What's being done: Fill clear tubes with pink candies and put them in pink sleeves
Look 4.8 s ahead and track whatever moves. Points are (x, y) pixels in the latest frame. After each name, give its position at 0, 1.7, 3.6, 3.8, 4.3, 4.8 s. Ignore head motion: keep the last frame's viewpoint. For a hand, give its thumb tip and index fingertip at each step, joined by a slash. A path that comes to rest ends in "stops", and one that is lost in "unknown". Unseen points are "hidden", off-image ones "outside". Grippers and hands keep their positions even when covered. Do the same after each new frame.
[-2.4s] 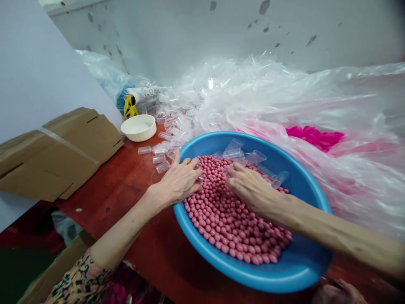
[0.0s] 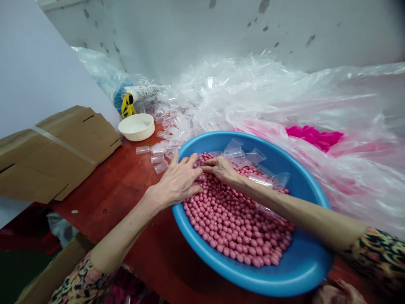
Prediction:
clear plastic tube: (201, 166) (197, 178) stops
clear plastic tube: hidden (226, 182) (213, 206) (217, 200) (213, 199) (208, 199)
right hand: (201, 166)/(204, 175) (222, 173)/(228, 180) (221, 212)/(216, 217) (215, 210)/(213, 208) (221, 200)/(218, 209) (205, 207)/(206, 205)

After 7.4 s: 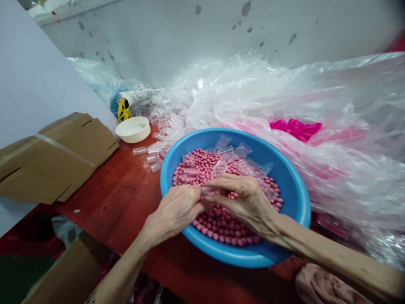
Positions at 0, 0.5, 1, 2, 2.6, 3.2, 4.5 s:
clear plastic tube: (209, 193) (207, 187) (212, 191) (221, 196) (223, 185) (222, 186) (218, 192)
left hand: (205, 200)/(201, 207) (206, 194)/(198, 204) (204, 195)/(199, 205) (205, 202)/(197, 209) (230, 225)/(226, 227) (189, 174)/(189, 177) (192, 166)/(190, 168)
right hand: (207, 195)/(202, 190) (212, 181)/(210, 182) (227, 191)/(232, 204) (220, 209)/(227, 204) (220, 193)/(234, 190) (222, 194)/(235, 192) (219, 201)/(229, 200)

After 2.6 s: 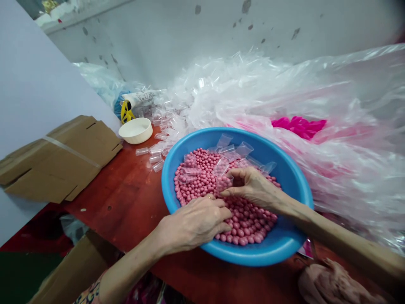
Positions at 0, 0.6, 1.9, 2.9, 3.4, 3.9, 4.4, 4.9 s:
left hand: (230, 224)/(226, 226) (190, 174)/(190, 177) (193, 166)/(191, 167) (194, 167)/(192, 164) (195, 167)/(192, 168) stops
right hand: (220, 192)/(234, 189) (222, 193)/(236, 191) (219, 200)/(229, 199) (220, 196)/(235, 196) (219, 195)/(236, 198) (220, 190)/(235, 195) stops

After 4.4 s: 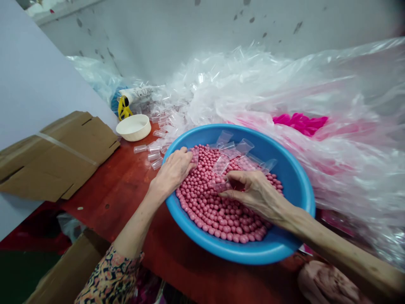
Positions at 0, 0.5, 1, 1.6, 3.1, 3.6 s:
clear plastic tube: (219, 184) (219, 183) (226, 186) (223, 195) (217, 200) (218, 192)
right hand: (220, 192)/(237, 194) (221, 190)/(238, 192) (224, 196)/(241, 199) (223, 203)/(232, 205) (212, 204)/(219, 194) (212, 203)/(219, 200)

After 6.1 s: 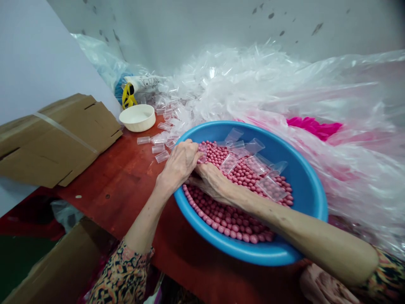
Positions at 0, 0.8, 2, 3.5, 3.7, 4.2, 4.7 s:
clear plastic tube: hidden hidden hidden hidden hidden (226, 180) (230, 195)
left hand: (200, 155)/(197, 157) (201, 154)/(198, 159) (200, 156)/(197, 158) (190, 165)/(192, 171) (196, 166)/(195, 168) (224, 154)/(226, 147) (238, 140)/(235, 140)
right hand: (187, 178)/(192, 181) (191, 180)/(193, 183) (187, 183)/(190, 182) (233, 171)/(218, 169) (231, 174)/(221, 179) (228, 182)/(228, 192) (235, 201)/(229, 207)

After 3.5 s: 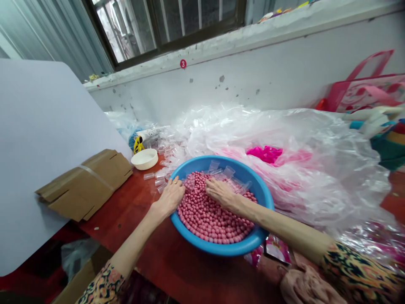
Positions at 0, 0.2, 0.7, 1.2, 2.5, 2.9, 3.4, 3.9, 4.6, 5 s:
clear plastic tube: hidden hidden (207, 200) (208, 209) hidden (228, 217) (228, 206) (234, 190) (220, 194) (212, 199)
clear plastic tube: hidden hidden hidden hidden hidden (216, 211) (214, 204) (211, 201) (207, 196) (199, 197)
left hand: (182, 191)/(184, 196) (186, 192)/(186, 194) (206, 181)/(207, 175) (214, 170)/(213, 169) (211, 218)/(215, 225) (216, 217)/(221, 217) (215, 211)/(216, 208) (237, 225)/(233, 220) (212, 201)/(208, 198) (203, 201)/(200, 199)
right hand: (213, 193)/(204, 193) (212, 196)/(207, 200) (208, 201)/(210, 209) (211, 213)/(207, 219) (234, 215)/(232, 224) (232, 223)/(239, 226) (231, 215)/(235, 218) (233, 196)/(250, 202) (219, 199)/(230, 205) (214, 206)/(229, 210)

